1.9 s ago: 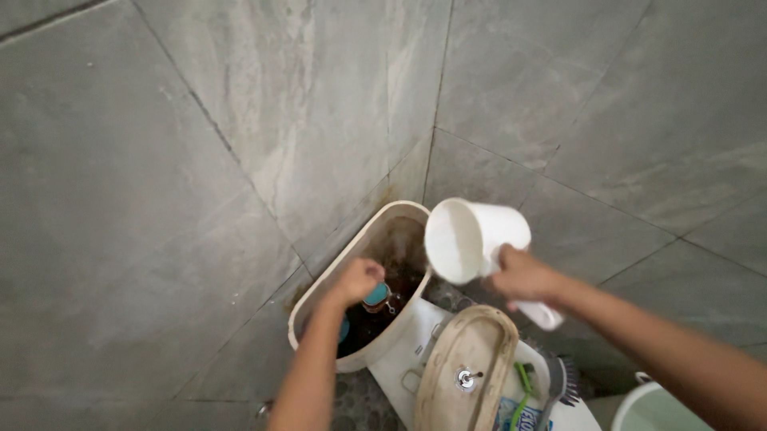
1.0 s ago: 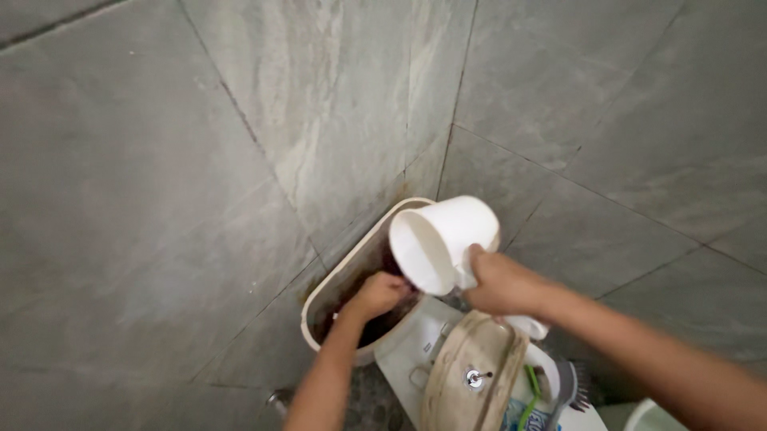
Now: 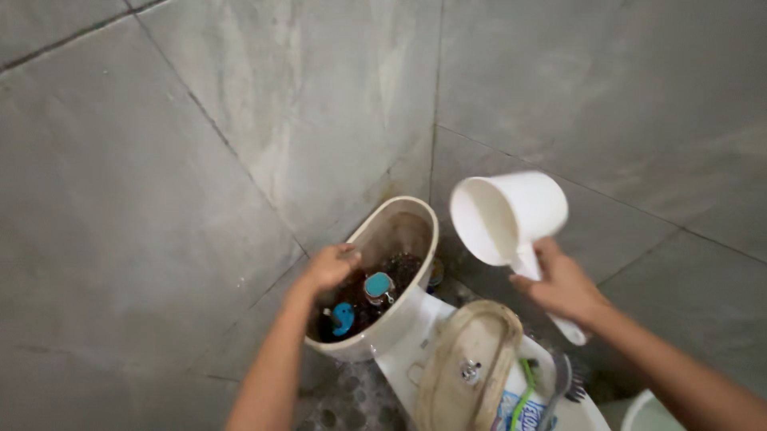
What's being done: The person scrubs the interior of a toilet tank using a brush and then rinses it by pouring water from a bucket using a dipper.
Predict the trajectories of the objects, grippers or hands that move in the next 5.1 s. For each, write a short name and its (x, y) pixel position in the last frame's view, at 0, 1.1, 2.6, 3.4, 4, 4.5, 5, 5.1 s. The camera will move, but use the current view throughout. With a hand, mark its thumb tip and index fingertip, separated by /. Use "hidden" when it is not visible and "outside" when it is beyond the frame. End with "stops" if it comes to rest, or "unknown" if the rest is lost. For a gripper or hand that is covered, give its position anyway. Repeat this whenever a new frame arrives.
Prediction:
white plastic dipper: (509, 221) outside (562, 285) (407, 232) (397, 192) (400, 176) (592, 268) (642, 305)
left hand: (360, 257)/(353, 246) outside (459, 273)/(453, 261) (378, 270)/(373, 257) (389, 247)/(384, 239) (396, 239)/(392, 226) (435, 256)/(429, 242) (472, 275)/(467, 260)
right hand: (513, 275)/(528, 251) outside (590, 370)/(581, 350) (427, 296)/(440, 267) (422, 275)/(434, 246) (446, 266)/(444, 240) (583, 328)/(584, 315) (626, 360)/(625, 359)

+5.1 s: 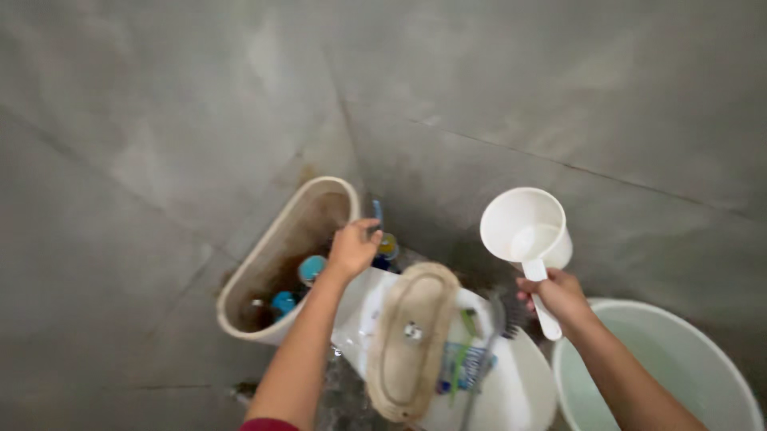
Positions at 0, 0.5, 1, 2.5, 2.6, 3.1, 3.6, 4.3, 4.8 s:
white plastic dipper: (527, 232) (661, 417) (625, 404) (418, 210) (379, 205) (286, 239) (316, 227) (288, 145) (424, 185)
left hand: (378, 234)/(375, 223) (588, 375)/(587, 362) (582, 408)/(586, 393) (365, 221)/(365, 213) (340, 220)/(341, 218) (286, 297)/(292, 287) (329, 283)/(335, 274) (321, 199)/(320, 196) (308, 244)/(306, 235)
right hand: (519, 282)/(521, 282) outside (606, 421)/outside (423, 255)/(424, 260) (383, 249)/(389, 254) (297, 282)/(311, 279) (329, 280)/(350, 263) (323, 216)/(334, 198) (430, 254)/(448, 232)

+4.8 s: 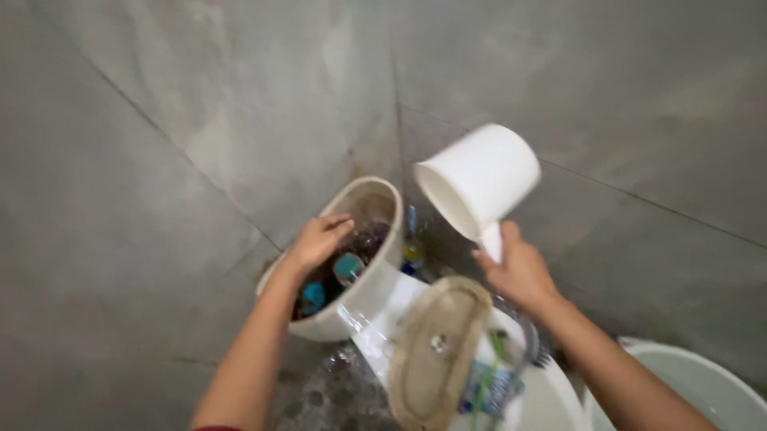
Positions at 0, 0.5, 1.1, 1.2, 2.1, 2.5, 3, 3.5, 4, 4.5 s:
white plastic dipper: (478, 183) outside outside outside hidden hidden hidden hidden hidden hidden
long-handled grey scrub brush: (508, 389) (508, 389) (508, 389) (508, 389) (530, 302) (422, 219) (368, 206) (367, 183) (369, 206) (368, 215)
left hand: (350, 226)/(348, 218) (454, 341)/(450, 327) (409, 379)/(403, 353) (401, 381)/(396, 355) (270, 328)/(266, 307) (304, 315)/(257, 283) (313, 315)/(262, 281) (321, 319)/(271, 281) (319, 320)/(272, 284) (322, 320)/(276, 285)
right hand: (475, 252)/(495, 234) outside outside/(607, 430) (569, 424)/(585, 420) (561, 366)/(578, 349) (469, 225)/(449, 208) (379, 192)/(388, 196) (382, 164)/(388, 160) (381, 189)/(386, 190) (372, 210)/(375, 201)

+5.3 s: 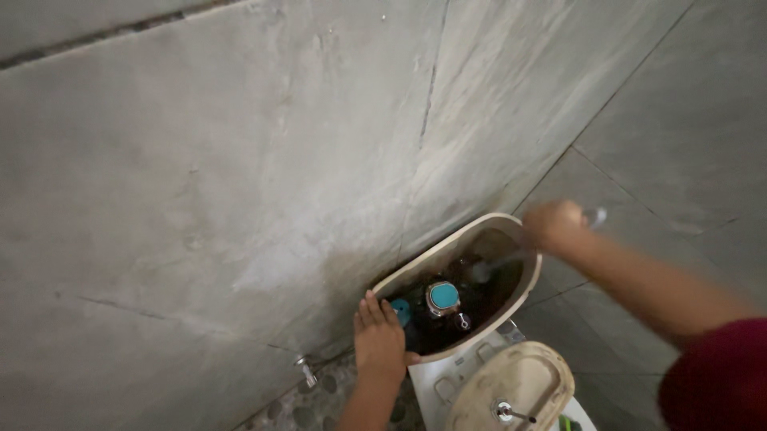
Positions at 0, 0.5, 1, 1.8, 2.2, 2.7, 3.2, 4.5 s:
long-handled grey scrub brush: (520, 253) (569, 217) (521, 253) (522, 250) (559, 190) (515, 245) (569, 195) (517, 270)
left hand: (418, 360)/(380, 298) (414, 363)/(381, 301) (420, 359)/(383, 299) (422, 359)/(385, 300) (410, 352)/(383, 292) (419, 364)/(395, 308) (413, 352)/(389, 300) (417, 357)/(390, 307)
right hand: (529, 237)/(544, 231) (589, 205)/(610, 192) (535, 242)/(547, 239) (540, 232)/(542, 233) (600, 177)/(605, 171) (536, 228)/(540, 225) (607, 181)/(618, 176) (534, 264)/(541, 254)

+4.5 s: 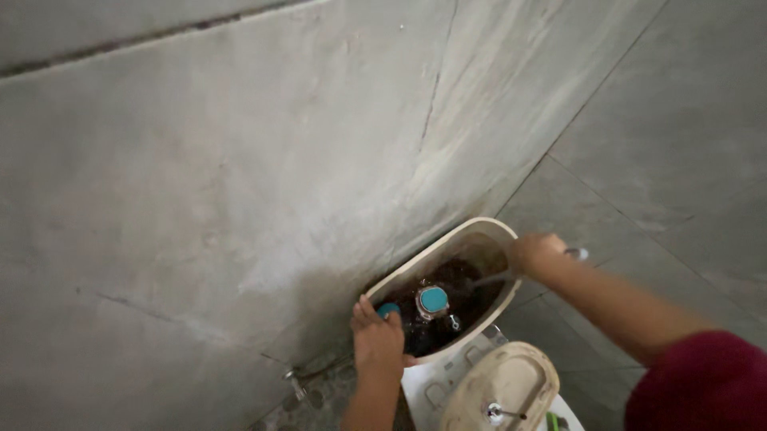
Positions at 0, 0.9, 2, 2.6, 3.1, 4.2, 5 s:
long-handled grey scrub brush: (502, 275) (468, 300) (480, 293) (481, 279) (495, 270) (433, 329) (431, 320)
left hand: (411, 365)/(382, 316) (411, 362)/(381, 312) (408, 364)/(379, 313) (409, 366)/(380, 316) (407, 361)/(380, 309) (393, 359)/(368, 302) (395, 362)/(376, 312)
right hand: (518, 268)/(524, 259) (477, 293)/(469, 280) (485, 286)/(479, 275) (484, 266)/(483, 260) (503, 259)/(509, 256) (452, 335)/(442, 327) (471, 333)/(461, 322)

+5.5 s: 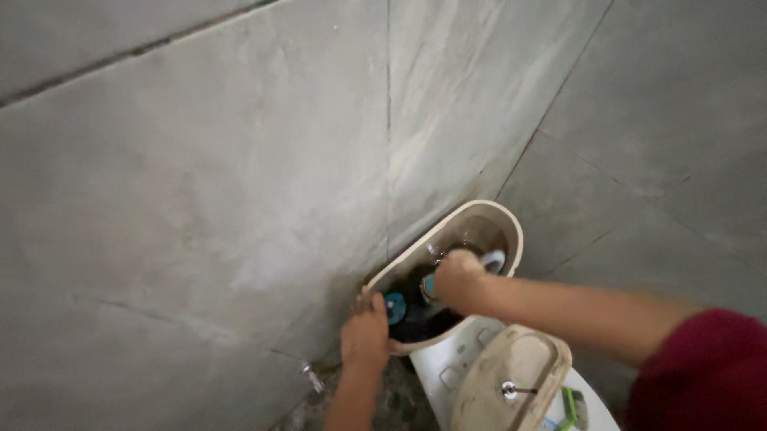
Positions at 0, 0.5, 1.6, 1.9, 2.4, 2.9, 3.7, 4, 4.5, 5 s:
long-handled grey scrub brush: (449, 293) (440, 277) (415, 272) (416, 281) (413, 277) (427, 278) (433, 295) (434, 307) (439, 299) (440, 301)
right hand: (456, 295)/(452, 287) (428, 291)/(435, 286) (424, 262)/(429, 262) (420, 269)/(426, 267) (414, 268)/(418, 266) (417, 296)/(422, 288) (442, 302)/(441, 287) (446, 311)/(448, 298) (463, 285)/(463, 275) (465, 287)/(462, 282)

